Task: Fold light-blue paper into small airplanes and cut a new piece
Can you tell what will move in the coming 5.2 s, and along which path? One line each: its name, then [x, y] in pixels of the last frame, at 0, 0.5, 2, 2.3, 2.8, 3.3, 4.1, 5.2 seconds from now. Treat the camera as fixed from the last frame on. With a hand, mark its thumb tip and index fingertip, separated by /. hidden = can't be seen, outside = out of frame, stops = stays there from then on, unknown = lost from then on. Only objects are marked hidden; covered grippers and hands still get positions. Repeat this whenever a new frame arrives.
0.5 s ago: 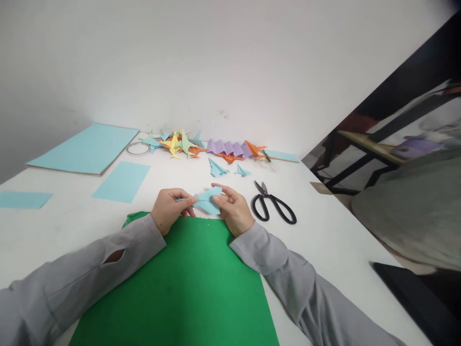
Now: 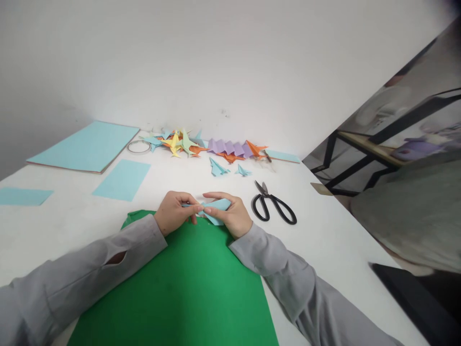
partly folded light-blue paper airplane: [211, 208] [211, 210] [205, 212] [204, 215] [202, 224] [201, 229] stops
left hand: [207, 208]/[201, 213] [207, 208]/[200, 214] [202, 208]/[191, 210] [204, 210]/[195, 212] [209, 218]/[198, 216] [208, 217]/[195, 219] [210, 213]/[196, 219] [203, 197]/[196, 218]
right hand: [203, 210]/[203, 196] [203, 211]/[202, 196] [215, 196]/[209, 198] [200, 218]/[202, 211] [197, 221]/[206, 224] [195, 225]/[207, 229] [194, 221]/[203, 232] [194, 220]/[214, 228]

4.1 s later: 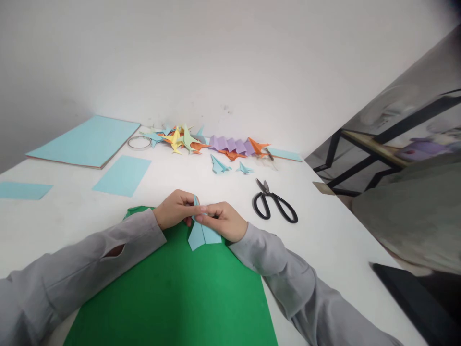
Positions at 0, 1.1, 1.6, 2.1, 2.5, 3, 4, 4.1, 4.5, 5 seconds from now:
partly folded light-blue paper airplane: [201, 227] [204, 229] [203, 230] [202, 230] [202, 229] [202, 229] [201, 216] [198, 221] [200, 220] [200, 211]
left hand: [211, 210]/[196, 216] [204, 193]/[196, 214] [209, 206]/[195, 216] [210, 206]/[193, 218] [204, 194]/[195, 217] [203, 191]/[197, 215] [210, 214]/[202, 207] [210, 219]/[203, 213] [210, 228]/[210, 224] [211, 220]/[207, 220]
right hand: [195, 218]/[204, 229] [195, 217]/[215, 225] [193, 219]/[208, 228] [194, 217]/[207, 227] [193, 217]/[210, 227] [193, 217]/[208, 226] [209, 197]/[210, 223] [207, 201]/[211, 228] [201, 209]/[215, 229] [207, 199]/[217, 224]

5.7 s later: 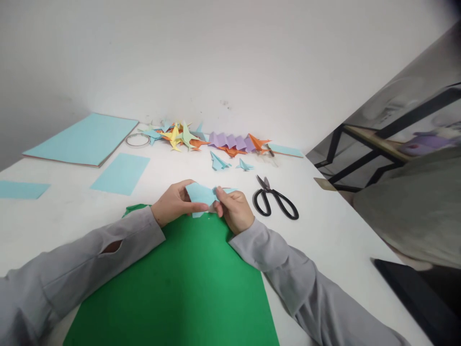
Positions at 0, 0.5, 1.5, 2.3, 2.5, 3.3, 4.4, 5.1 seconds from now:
partly folded light-blue paper airplane: [204, 196] [198, 194] [208, 183] [199, 193] stops
left hand: [210, 208]/[204, 195] [206, 200]/[201, 205] [201, 192]/[184, 164] [206, 199]/[207, 192] [206, 198]/[205, 190] [206, 195]/[208, 193] [208, 199]/[206, 198] [206, 199]/[205, 196]
right hand: [216, 186]/[218, 213] [205, 199]/[208, 195] [217, 188]/[218, 185] [207, 200]/[208, 191] [207, 199]/[208, 193] [206, 199]/[208, 195] stops

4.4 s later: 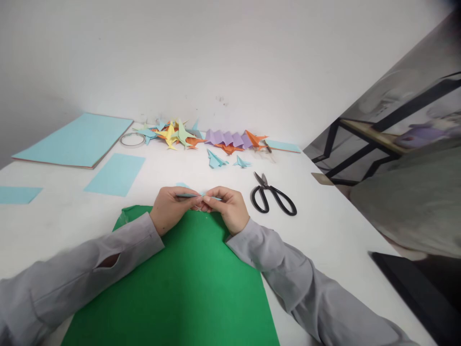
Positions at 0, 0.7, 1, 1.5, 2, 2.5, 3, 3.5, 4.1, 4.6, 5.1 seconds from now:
left hand: [205, 199]/[203, 197] [202, 199]/[201, 195] [203, 198]/[201, 199] [203, 196]/[197, 187] [201, 189]/[190, 175] [204, 199]/[202, 196] [196, 188]/[192, 181] [199, 200]/[197, 193] [198, 201]/[195, 193] [199, 203]/[197, 195] [206, 204]/[200, 192]
right hand: [202, 198]/[204, 200] [202, 199]/[205, 197] [203, 199]/[205, 200] [201, 198]/[205, 198] [204, 194]/[209, 193] [205, 196]/[204, 196] [209, 199]/[201, 199] [208, 206]/[196, 205] [200, 206]/[196, 195] [202, 208]/[195, 199] [204, 199]/[202, 197]

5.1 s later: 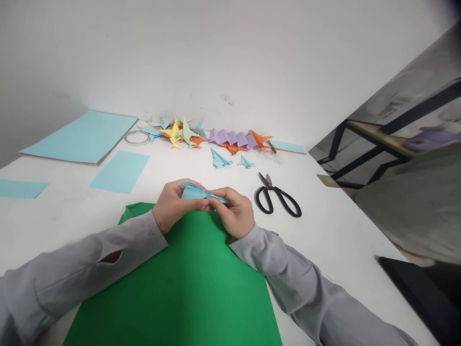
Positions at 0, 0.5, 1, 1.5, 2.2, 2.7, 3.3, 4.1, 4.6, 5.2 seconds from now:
left hand: [210, 203]/[205, 191] [210, 198]/[204, 193] [205, 193]/[202, 188] [209, 199]/[207, 196] [207, 197]/[200, 195] [205, 198]/[200, 196] [207, 198]/[199, 193] [206, 203]/[200, 196] [200, 206]/[198, 195] [204, 202]/[203, 197]
right hand: [208, 198]/[206, 195] [208, 199]/[207, 198] [210, 192]/[211, 193] [208, 198]/[209, 191] [206, 201]/[205, 195] [206, 202]/[205, 197] [208, 201]/[207, 205] [209, 206]/[203, 210] [204, 213]/[201, 215] [204, 208]/[202, 206]

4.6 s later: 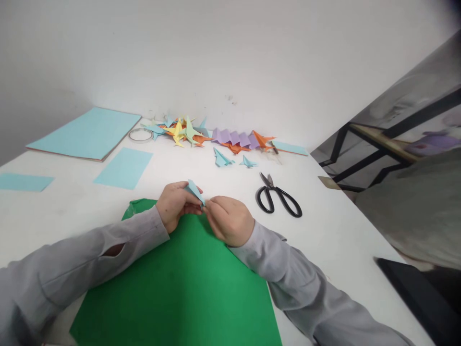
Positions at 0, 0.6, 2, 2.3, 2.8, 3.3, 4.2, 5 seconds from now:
partly folded light-blue paper airplane: [197, 193] [202, 194] [200, 191] [200, 191] [198, 191] [201, 190] [204, 189] [206, 184]
left hand: [202, 203]/[201, 192] [207, 199]/[206, 195] [210, 193]/[207, 194] [209, 194]/[207, 196] [209, 194]/[206, 195] [207, 193]/[206, 195] [207, 189]/[205, 200] [208, 188]/[201, 188]
right hand: [206, 210]/[204, 212] [206, 205]/[205, 204] [208, 193]/[213, 206] [208, 194]/[214, 207] [207, 196]/[211, 207] [209, 194]/[214, 204] [213, 194]/[218, 201] [214, 191]/[220, 199]

